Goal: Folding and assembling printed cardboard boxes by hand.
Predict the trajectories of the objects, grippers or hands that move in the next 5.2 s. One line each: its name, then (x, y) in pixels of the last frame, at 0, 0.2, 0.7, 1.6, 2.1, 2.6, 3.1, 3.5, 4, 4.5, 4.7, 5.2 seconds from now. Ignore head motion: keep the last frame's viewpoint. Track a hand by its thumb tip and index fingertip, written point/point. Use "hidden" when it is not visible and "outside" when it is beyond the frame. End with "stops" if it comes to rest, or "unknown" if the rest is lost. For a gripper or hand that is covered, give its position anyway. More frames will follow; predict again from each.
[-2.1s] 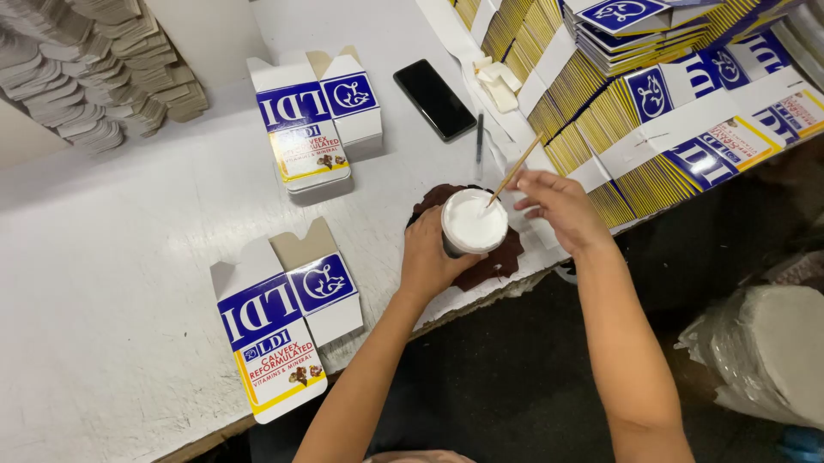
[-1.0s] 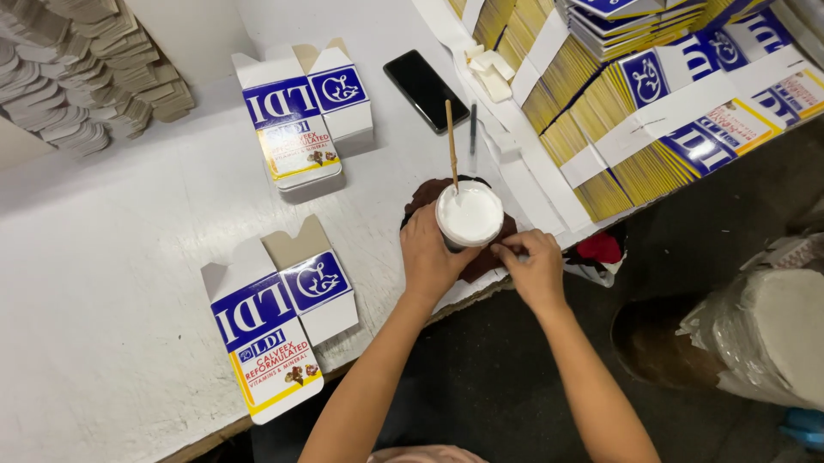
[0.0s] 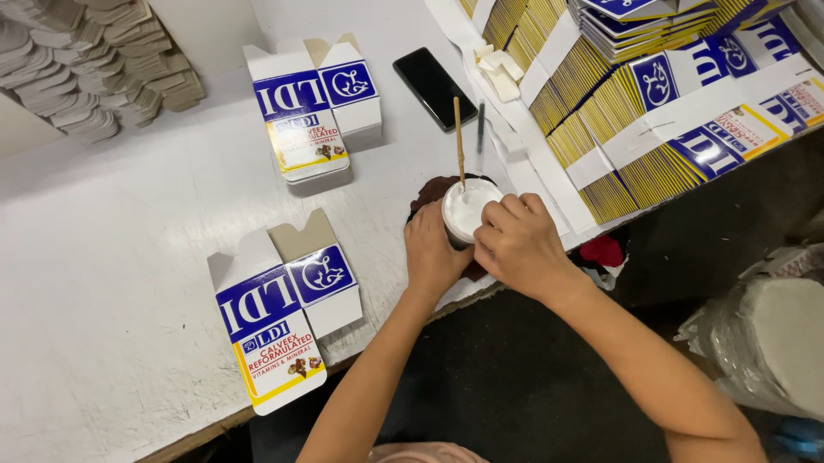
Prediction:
left hand: (477, 240)/(450, 200) (478, 240)/(450, 197) (484, 242)/(452, 198) (491, 242)/(454, 199) (479, 328)/(458, 292) outside outside (172, 460)/(172, 459) outside outside outside outside
right hand: (479, 243)/(482, 240) (480, 245)/(487, 244) (484, 236)/(491, 235) (520, 227)/(516, 221) (554, 240)/(542, 229) (476, 260)/(469, 247) (395, 338)/(378, 313) (372, 370)/(352, 342) (330, 406)/(305, 380) (306, 432)/(283, 405) (298, 443)/(273, 414) outside/(238, 447)

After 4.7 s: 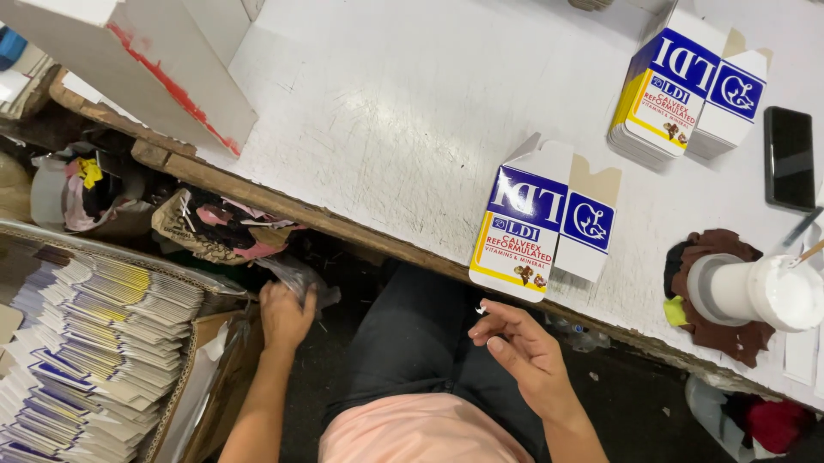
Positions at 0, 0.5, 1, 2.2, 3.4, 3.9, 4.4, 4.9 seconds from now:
clear plastic bag: (304, 279) (323, 287) (294, 288) (294, 285) (316, 293) stops
left hand: (314, 290)/(301, 286) (325, 316)/(314, 308) (338, 328)/(308, 330) (335, 345)/(313, 318) (427, 317)/(422, 295) (442, 326)/(443, 306) (431, 277)/(432, 253) (581, 352)/(596, 329)
right hand: (492, 344)/(485, 306) (449, 337)/(440, 302) (301, 313)/(292, 312) (312, 300)/(308, 276) (653, 363)/(642, 339) (641, 402)/(640, 400) (754, 383)/(718, 392) (767, 411)/(769, 400)

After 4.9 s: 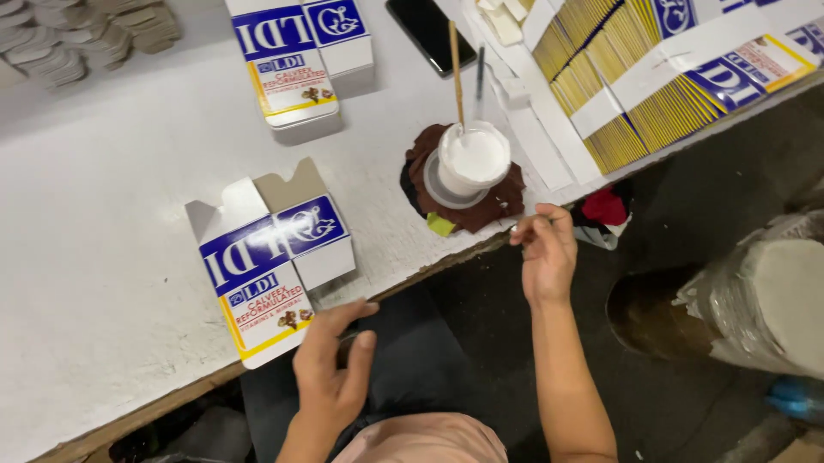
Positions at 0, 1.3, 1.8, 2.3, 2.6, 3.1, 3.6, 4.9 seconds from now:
left hand: (360, 332)/(354, 304) (418, 315)/(440, 278) (288, 346)/(317, 292) outside/(96, 440) outside outside outside (261, 388)/(239, 369)
right hand: (542, 221)/(539, 210) (490, 247)/(469, 209) (637, 219)/(616, 188) (610, 227)/(597, 208) (565, 211)/(556, 194) (532, 203)/(536, 179) (542, 238)/(517, 217) (501, 232)/(515, 189)

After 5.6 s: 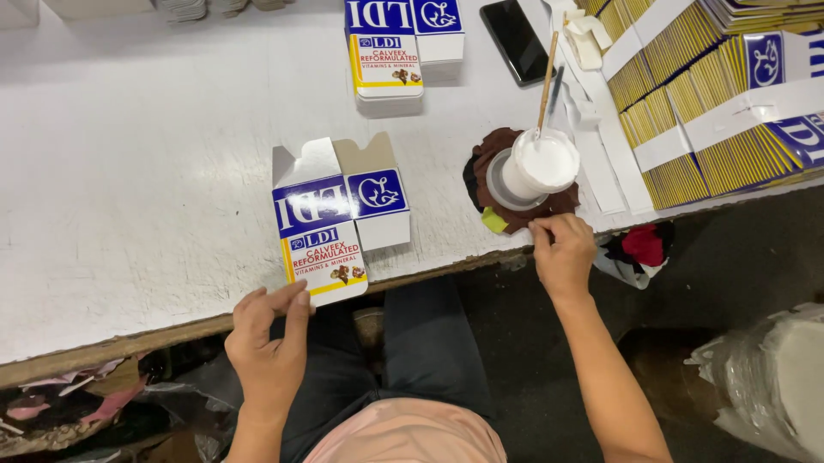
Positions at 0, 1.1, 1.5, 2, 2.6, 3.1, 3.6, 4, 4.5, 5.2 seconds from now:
wooden-handled glue brush: (547, 85) (539, 111) (603, 146) (598, 141) (620, 159) (596, 155) (590, 123) (604, 185) (575, 119) (562, 120)
left hand: (304, 298)/(296, 286) (519, 223)/(493, 163) (526, 215)/(505, 159) (527, 217)/(505, 163) (529, 214)/(506, 160) (528, 214)/(505, 161) (530, 216)/(506, 163) (532, 214)/(506, 161) (531, 214)/(505, 161) (538, 220)/(507, 155)
right hand: (533, 225)/(538, 227) (535, 83)/(550, 95) (614, 133)/(612, 131) (609, 125)/(604, 131) (661, 136)/(652, 144) (622, 138)/(613, 140) (610, 101)/(603, 108) (615, 192)/(611, 180) (579, 108)/(588, 104) (574, 91)/(576, 78)

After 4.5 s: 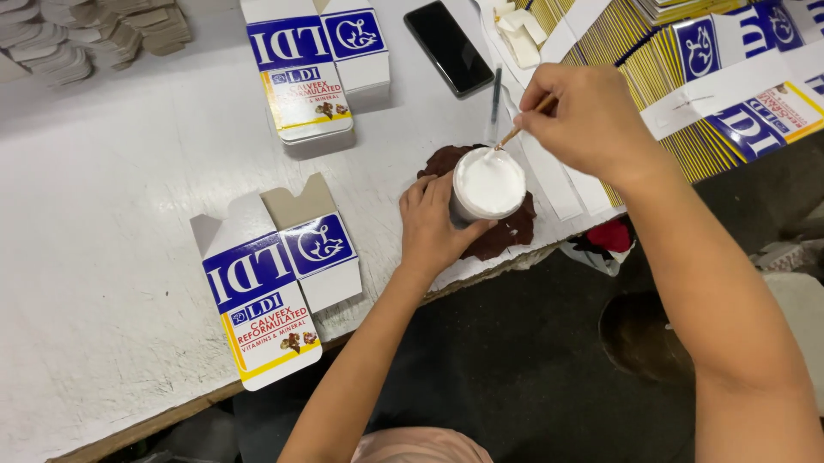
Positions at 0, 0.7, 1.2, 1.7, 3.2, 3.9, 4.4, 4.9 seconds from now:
wooden-handled glue brush: (520, 125) (505, 131) (545, 197) (540, 219) (564, 232) (545, 226) (542, 244) (527, 242)
right hand: (521, 117)/(530, 111) (511, 103)/(511, 87) (566, 213)/(565, 201) (587, 254)/(558, 219) (606, 272)/(593, 250) (573, 270)/(569, 249) (561, 286)/(559, 262) (546, 283)/(543, 263)

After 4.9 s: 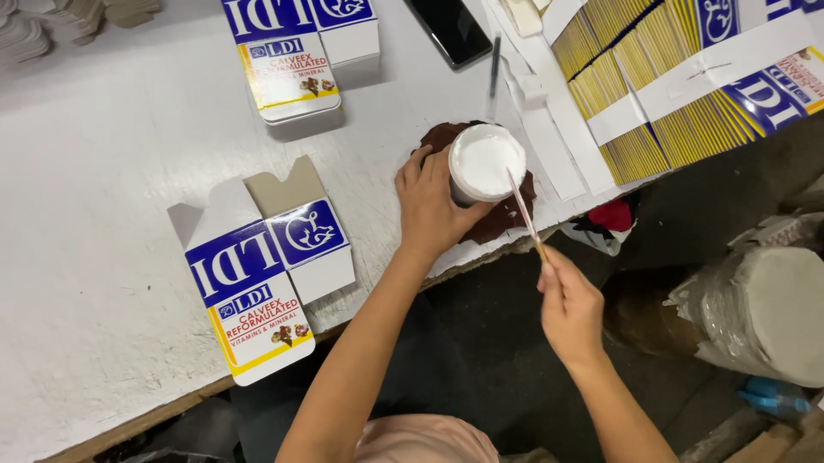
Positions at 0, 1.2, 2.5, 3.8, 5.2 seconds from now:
wooden-handled glue brush: (529, 223) (648, 280) (751, 281) (642, 307) (650, 282)
multicolored patchwork rag: (610, 216) (610, 216) (660, 291) (550, 324) (594, 202)
left hand: (495, 200)/(456, 147) (494, 209)/(451, 144) (568, 313)/(557, 294) (540, 299)/(545, 306) (483, 287)/(482, 311)
right hand: (549, 265)/(546, 244) (587, 290)/(586, 283) (717, 297)/(695, 268) (601, 330)/(603, 307) (635, 283)/(628, 280)

